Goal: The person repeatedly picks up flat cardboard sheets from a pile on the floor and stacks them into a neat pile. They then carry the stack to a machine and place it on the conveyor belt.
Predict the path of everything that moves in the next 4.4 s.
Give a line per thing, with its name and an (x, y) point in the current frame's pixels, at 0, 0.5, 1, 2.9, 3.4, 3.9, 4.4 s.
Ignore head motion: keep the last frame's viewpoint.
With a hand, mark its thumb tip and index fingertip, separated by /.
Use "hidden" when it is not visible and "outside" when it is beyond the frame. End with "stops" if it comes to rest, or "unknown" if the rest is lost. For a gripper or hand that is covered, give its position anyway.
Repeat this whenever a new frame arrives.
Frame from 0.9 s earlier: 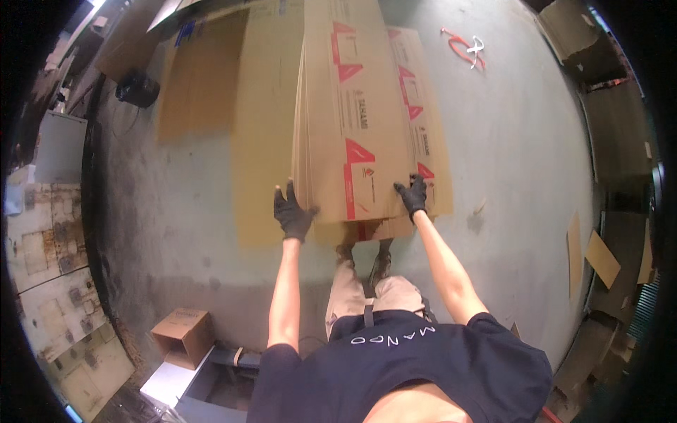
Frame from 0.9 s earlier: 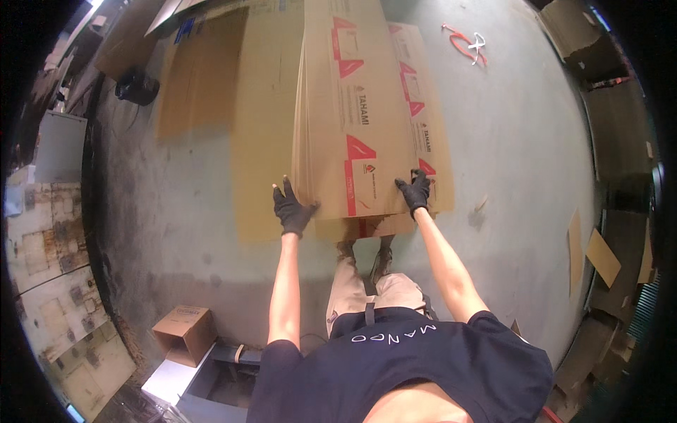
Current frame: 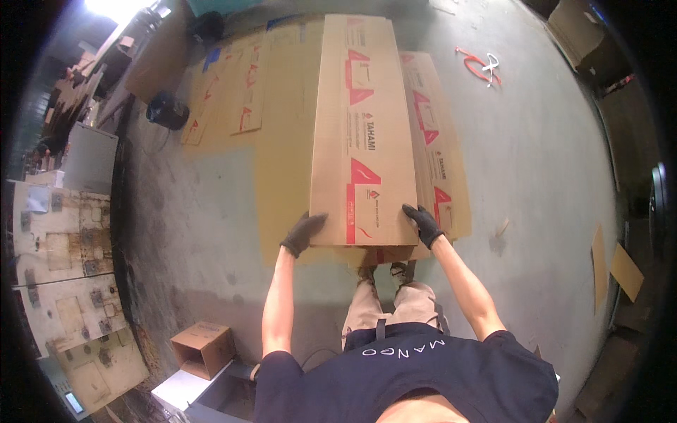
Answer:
stack of printed cardboard sheets: (362, 127) (369, 158) (191, 317) outside outside outside outside
left hand: (322, 217)/(325, 212) (341, 282)/(309, 250) (373, 408)/(329, 407) outside outside outside outside
right hand: (405, 206)/(404, 207) (404, 164)/(375, 160) (289, 225)/(266, 221) outside outside outside outside

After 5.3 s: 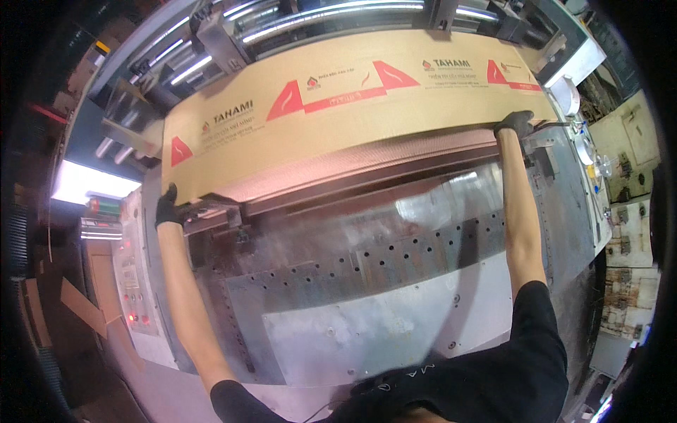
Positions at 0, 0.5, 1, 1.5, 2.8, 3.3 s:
stack of printed cardboard sheets: (344, 111) (361, 113) stops
left hand: (169, 182)/(179, 182) (150, 200)/(158, 185) (428, 331)/(461, 314) outside outside outside
right hand: (529, 107)/(529, 103) (540, 178)/(546, 168) (425, 412)/(423, 408) outside outside outside

